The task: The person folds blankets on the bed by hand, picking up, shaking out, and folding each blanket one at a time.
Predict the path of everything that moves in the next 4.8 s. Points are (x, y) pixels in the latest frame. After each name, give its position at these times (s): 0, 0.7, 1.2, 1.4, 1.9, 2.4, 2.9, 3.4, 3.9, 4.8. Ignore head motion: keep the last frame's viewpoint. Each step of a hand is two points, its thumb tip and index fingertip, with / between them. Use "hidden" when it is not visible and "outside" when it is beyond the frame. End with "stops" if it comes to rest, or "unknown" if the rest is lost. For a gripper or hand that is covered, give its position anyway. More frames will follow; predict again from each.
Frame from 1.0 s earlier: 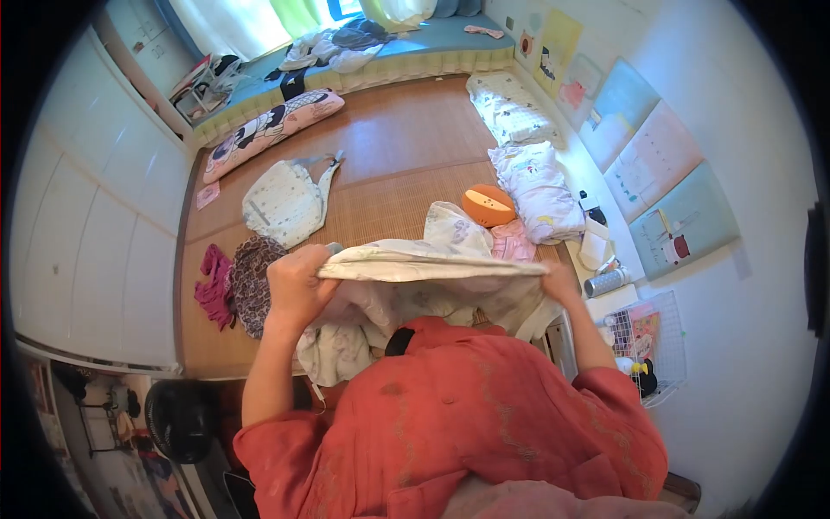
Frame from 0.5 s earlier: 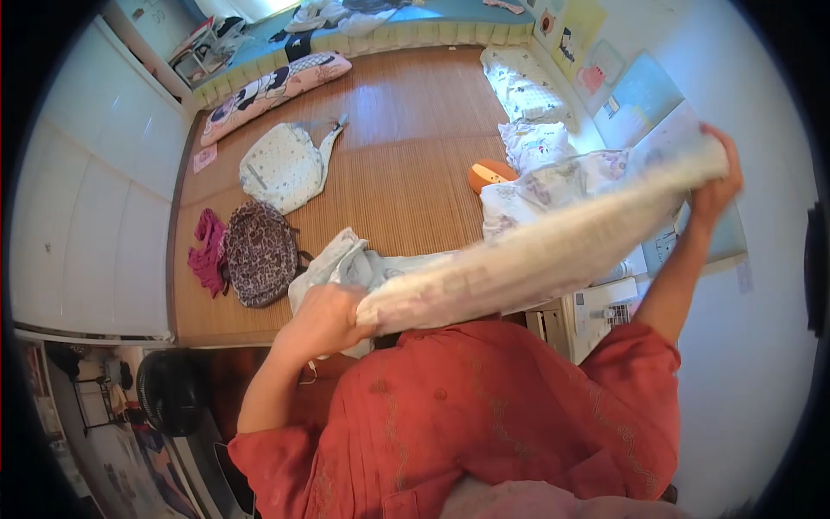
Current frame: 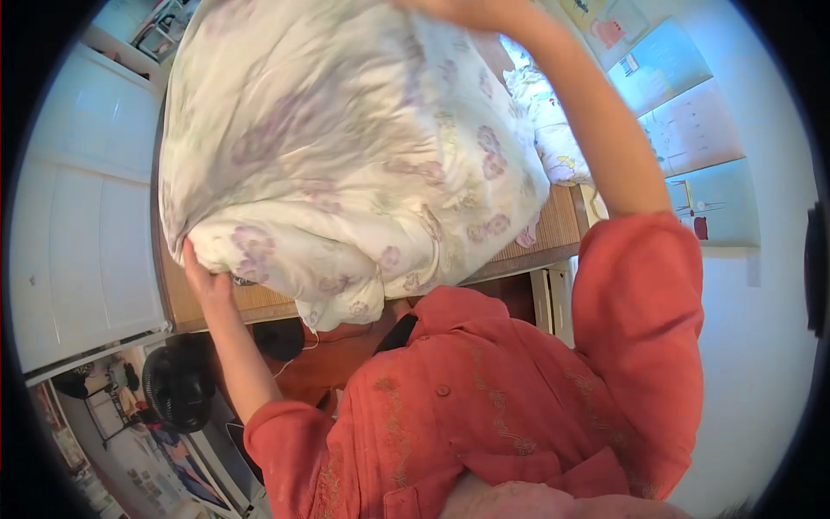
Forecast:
white blanket with purple flowers: (350, 162) (373, 196) (397, 167) (401, 138) (407, 211) (402, 109) (411, 110) (428, 202) (412, 206) (342, 220)
left hand: (190, 236)/(202, 220) (277, 268)/(271, 264) (132, 228)/(144, 213) (103, 240)/(116, 218) (231, 270)/(248, 268) (112, 154)/(122, 149) (77, 264)/(87, 239) (303, 302)/(305, 304) (309, 306)/(301, 299) (319, 320)/(318, 306)
right hand: outside (459, 264)/(461, 263) (588, 77)/(571, 69) (634, 93)/(616, 77) (586, 198)/(576, 193) (672, 26)/(661, 22) (742, 128)/(730, 117) (593, 239)/(592, 241) (569, 201)/(566, 202) (311, 320)/(314, 312)

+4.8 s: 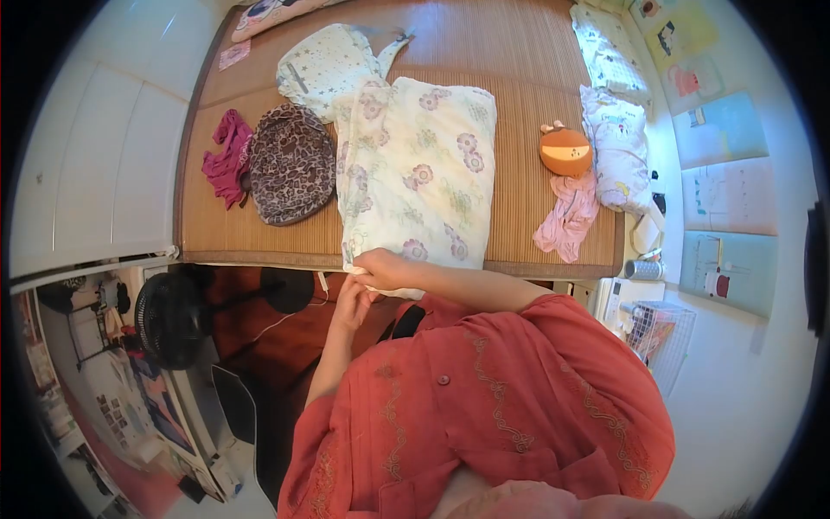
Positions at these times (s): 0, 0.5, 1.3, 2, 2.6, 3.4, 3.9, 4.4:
white blanket with purple flowers: (418, 182) (422, 185) (487, 52) (480, 208) (496, 143) (481, 149) (467, 156) (580, 87)
left hand: (364, 280)/(365, 264) (368, 254)/(366, 245) outside (410, 296)/(408, 293) (409, 96)/(414, 96) (465, 193)/(459, 165) (420, 191)/(418, 208) (503, 79)/(517, 84)
right hand: (360, 278)/(363, 271) (462, 282)/(472, 276) (619, 48)/(600, 35) (536, 287)/(544, 281) (572, 135)/(571, 129) (525, 191)/(542, 190) (496, 197)/(488, 192) (612, 115)/(598, 93)

